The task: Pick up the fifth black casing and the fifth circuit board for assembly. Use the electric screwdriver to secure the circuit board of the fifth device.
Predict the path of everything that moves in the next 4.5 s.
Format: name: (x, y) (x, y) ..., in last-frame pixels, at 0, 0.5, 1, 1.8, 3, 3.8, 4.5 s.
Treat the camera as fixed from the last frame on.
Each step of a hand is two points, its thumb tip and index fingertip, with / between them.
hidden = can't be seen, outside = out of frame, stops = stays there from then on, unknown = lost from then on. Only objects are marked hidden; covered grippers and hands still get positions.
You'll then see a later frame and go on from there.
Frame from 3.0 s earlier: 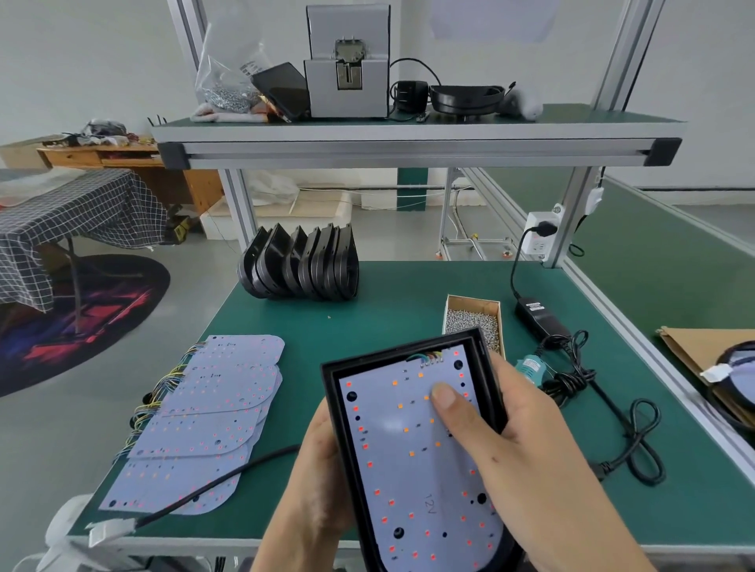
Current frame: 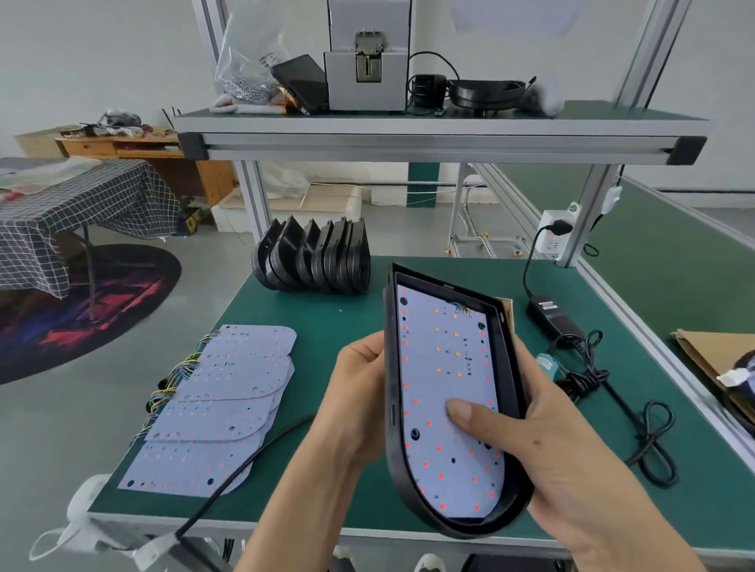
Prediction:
black casing with white circuit board: (454, 401) (452, 404) (445, 405) (398, 414) (404, 433) (412, 432) (416, 429)
teal electric screwdriver: (544, 369) (544, 369) (544, 369) (544, 369) (517, 395) (575, 393) (568, 391)
left hand: (432, 343)/(436, 359) (418, 342)/(424, 375) (397, 359)/(421, 380) (356, 421)/(350, 454) (382, 445)/(360, 468) (400, 437)/(366, 468) (467, 337)/(469, 342)
right hand: (446, 414)/(449, 329) (444, 423)/(442, 337) (436, 421)/(438, 342) (406, 424)/(415, 381) (494, 404)/(522, 416) (531, 410)/(525, 368) (527, 392)/(511, 378)

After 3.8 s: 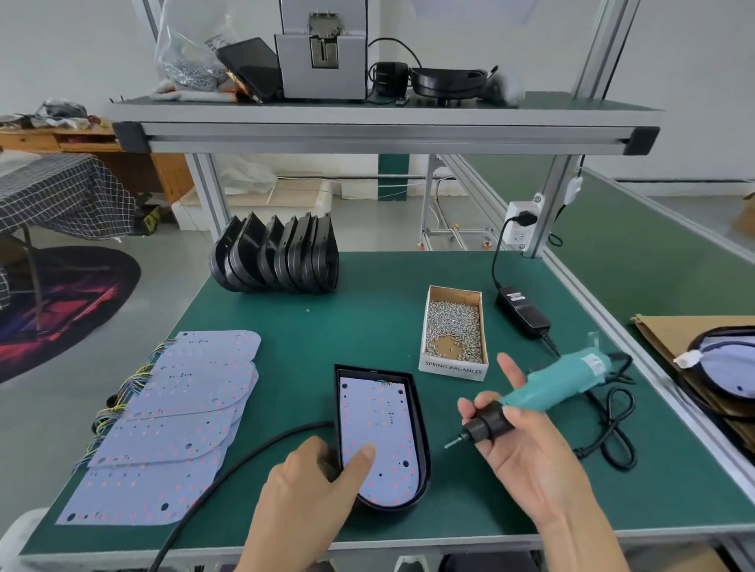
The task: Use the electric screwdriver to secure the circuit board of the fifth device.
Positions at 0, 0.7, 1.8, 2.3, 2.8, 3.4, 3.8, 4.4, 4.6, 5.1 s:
teal electric screwdriver: (543, 393) (538, 387) (525, 394) (546, 374) (567, 378) (569, 390) (573, 393) (557, 396) (541, 397) (488, 419)
small silver screw: hidden hidden hidden hidden hidden (407, 437) (409, 439) (406, 438) (410, 434) (391, 471)
left hand: (370, 443)/(335, 477) (437, 332)/(439, 338) (446, 324)/(444, 332) (407, 340)/(402, 378) (405, 418)/(410, 453) (402, 424)/(410, 460) (403, 427)/(410, 468) (396, 439)/(400, 425) (330, 408)/(325, 422) (377, 449)/(357, 445)
right hand: (501, 406)/(495, 363) (497, 387)/(482, 373) (499, 387)/(482, 372) (533, 349)/(511, 336) (572, 320)/(553, 320) (556, 327)/(538, 321) (555, 331)/(538, 337) (538, 349)/(522, 348) (529, 337)/(520, 336) (465, 365)/(464, 365)

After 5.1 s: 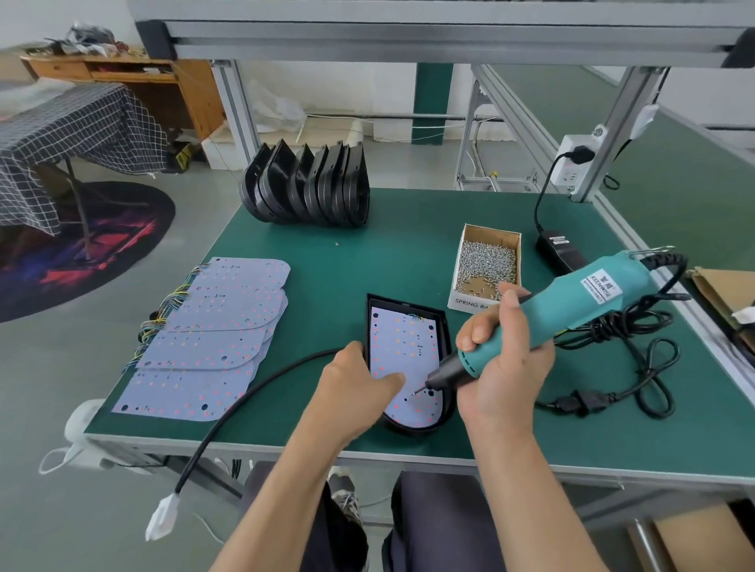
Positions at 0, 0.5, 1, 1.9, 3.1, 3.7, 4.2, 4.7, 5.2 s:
teal electric screwdriver: (543, 318) (526, 319) (522, 318) (516, 326) (564, 319) (575, 373) (570, 376) (569, 375) (577, 374)
left hand: (402, 376)/(381, 371) (399, 373)/(379, 370) (396, 374)/(379, 370) (395, 373)/(377, 372) (396, 375)/(378, 373) (411, 295)/(406, 305) (475, 270)/(474, 277) (484, 284)/(474, 285) (473, 257)/(475, 259)
right hand: (502, 295)/(500, 296) (481, 298)/(483, 304) (469, 301)/(471, 306) (460, 312)/(464, 315) (521, 295)/(506, 282) (583, 336)/(554, 331) (575, 340)/(549, 330) (574, 339)/(544, 332) (581, 337)/(557, 332)

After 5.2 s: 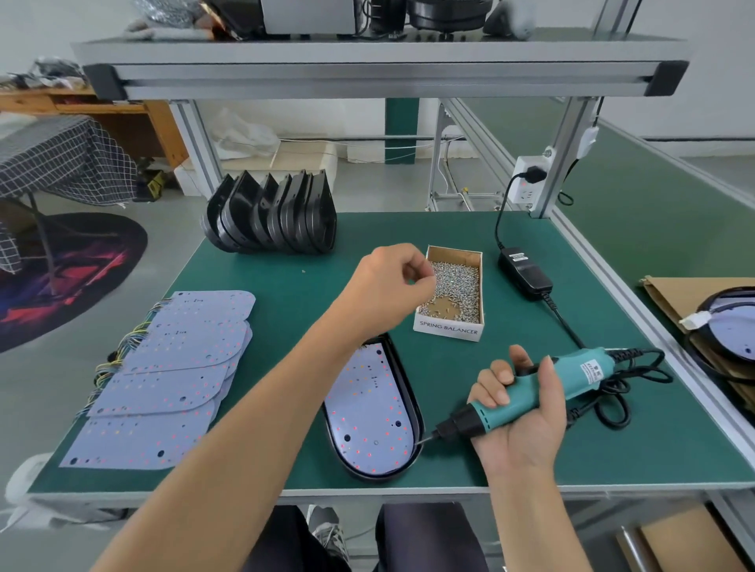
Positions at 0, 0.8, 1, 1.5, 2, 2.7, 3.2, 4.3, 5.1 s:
teal electric screwdriver: (533, 393) (510, 345) (509, 347) (500, 344) (450, 301) (419, 290) (415, 289) (398, 290) (508, 336)
small silver screw: hidden (376, 377) (378, 382) (362, 391) (333, 367) (319, 369) (317, 370) (309, 373) hidden
left hand: (428, 282)/(429, 284) (366, 374)/(370, 387) (370, 377)/(372, 392) (368, 397)/(365, 381) (340, 390)/(327, 395) (336, 395)/(322, 405) (337, 394)/(321, 404) (336, 394)/(324, 405) (316, 349)/(303, 369)
right hand: (535, 355)/(512, 352) (537, 299)/(507, 301) (533, 302)/(502, 304) (512, 302)/(488, 311) (433, 270)/(420, 287) (390, 267)/(387, 281) (379, 267)/(379, 282) (355, 271)/(358, 290) (500, 300)/(482, 312)

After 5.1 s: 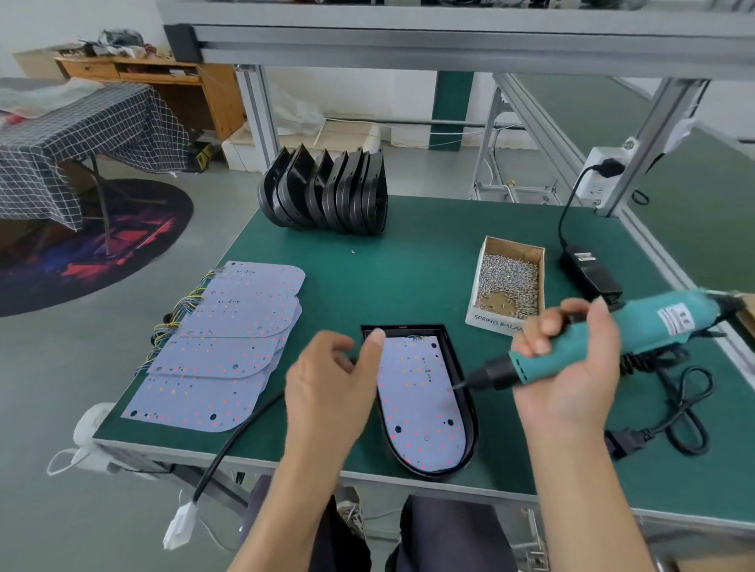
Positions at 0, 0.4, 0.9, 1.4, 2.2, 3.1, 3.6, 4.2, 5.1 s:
teal electric screwdriver: (592, 341) (600, 386) (606, 385) (607, 388) (621, 340) (617, 345) (621, 344) (599, 305) (558, 293)
small silver screw: hidden hidden hidden hidden (440, 357) (442, 367) (446, 368) (449, 345) (440, 353)
left hand: (376, 332)/(359, 351) (491, 281)/(491, 286) (490, 293)/(490, 297) (509, 280)/(508, 286) (428, 338)/(432, 381) (431, 339)/(439, 390) (439, 348)/(438, 374) (398, 368)/(354, 354) (398, 384)/(380, 367)
right hand: (586, 301)/(565, 312) (605, 347)/(581, 354) (611, 347)/(585, 354) (614, 350)/(586, 356) (659, 293)/(620, 300) (647, 298)/(609, 306) (640, 296)/(602, 307) (584, 269)/(564, 285) (525, 264)/(515, 284)

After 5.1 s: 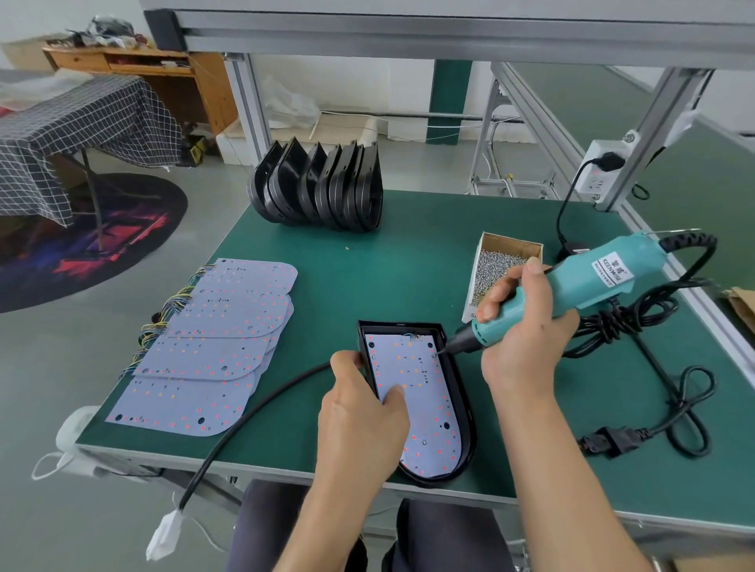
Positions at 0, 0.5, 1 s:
right hand: (522, 263)/(511, 283) (513, 259)/(510, 282) (507, 260)/(506, 285)

